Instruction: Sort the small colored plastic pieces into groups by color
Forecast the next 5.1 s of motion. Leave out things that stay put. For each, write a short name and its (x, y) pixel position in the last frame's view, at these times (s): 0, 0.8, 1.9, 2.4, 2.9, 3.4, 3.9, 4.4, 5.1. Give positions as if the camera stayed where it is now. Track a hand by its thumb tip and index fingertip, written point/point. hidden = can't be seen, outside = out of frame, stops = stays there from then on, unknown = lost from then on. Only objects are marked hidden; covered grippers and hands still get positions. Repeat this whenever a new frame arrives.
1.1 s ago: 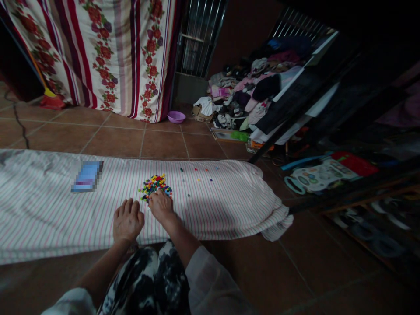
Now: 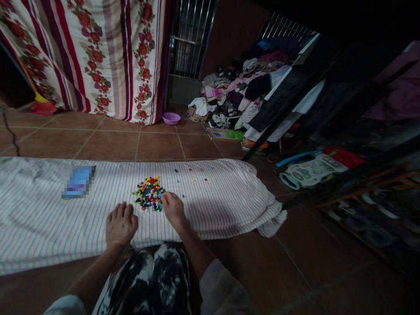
pink plastic piece: (163, 196) (202, 194) stops
right hand: (164, 198)/(162, 197) (204, 196)/(201, 194) (203, 196)/(201, 195) (203, 196)/(202, 194) (203, 195)/(202, 192) (167, 203)/(163, 202) (152, 208)/(149, 207) (151, 208)/(150, 205) (146, 204)/(145, 204)

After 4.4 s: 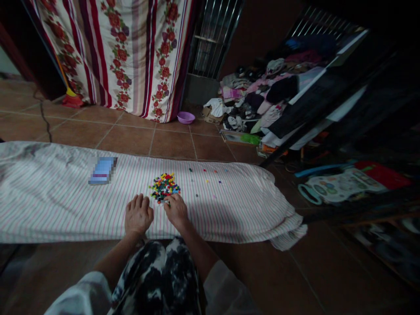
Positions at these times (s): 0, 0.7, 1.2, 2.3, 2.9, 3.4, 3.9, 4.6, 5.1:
gray plastic piece: (197, 195) (197, 195) (197, 195) (197, 195) (197, 195) (197, 195) (197, 197) (201, 203) (201, 203)
right hand: (166, 203)/(164, 200) (161, 199)/(160, 198) (160, 197)/(159, 199) (227, 201)/(222, 198) (231, 200)/(226, 198) (232, 201)/(228, 196) (199, 199)/(195, 195) (208, 202)/(204, 197) (215, 203)/(212, 203)

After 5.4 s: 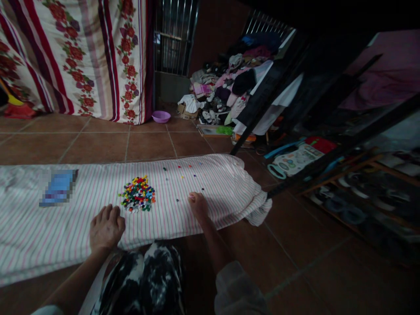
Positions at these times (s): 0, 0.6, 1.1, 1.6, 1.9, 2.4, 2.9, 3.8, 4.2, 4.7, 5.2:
black plastic piece: (203, 188) (203, 191) (205, 194) (193, 191) (204, 194) stops
right hand: (192, 198)/(190, 196) (205, 193)/(202, 192) (206, 194)/(203, 195) (194, 193)/(192, 190) (154, 203)/(150, 203) (140, 203)/(135, 203) (139, 200)/(135, 201) (140, 192)/(135, 192) (139, 191)/(134, 190) (137, 193)/(133, 191) (136, 194)/(134, 193)

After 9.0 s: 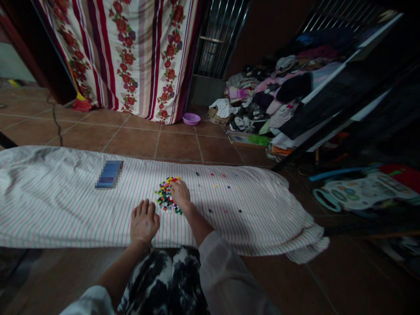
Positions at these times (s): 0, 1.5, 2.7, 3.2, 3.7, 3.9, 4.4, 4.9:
dark brown plastic piece: hidden (174, 194) (223, 216) (255, 211) stops
right hand: (172, 188)/(169, 186) (175, 196)/(172, 194) (223, 218)/(219, 214) (258, 214)/(251, 210) stops

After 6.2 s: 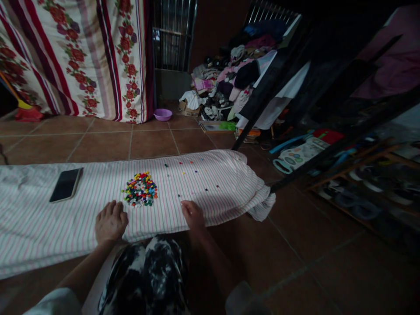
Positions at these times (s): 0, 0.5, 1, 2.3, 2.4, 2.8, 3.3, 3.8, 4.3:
light blue plastic piece: hidden hidden hidden (154, 198) (154, 197) (155, 198) (155, 198) (170, 175) (169, 175)
right hand: (185, 206)/(181, 204) (163, 204)/(157, 200) (157, 201)/(152, 200) (157, 201)/(154, 199) (157, 201)/(154, 198) (157, 201)/(153, 198) (157, 201)/(154, 198) (173, 178)/(170, 176) (173, 177)/(170, 176)

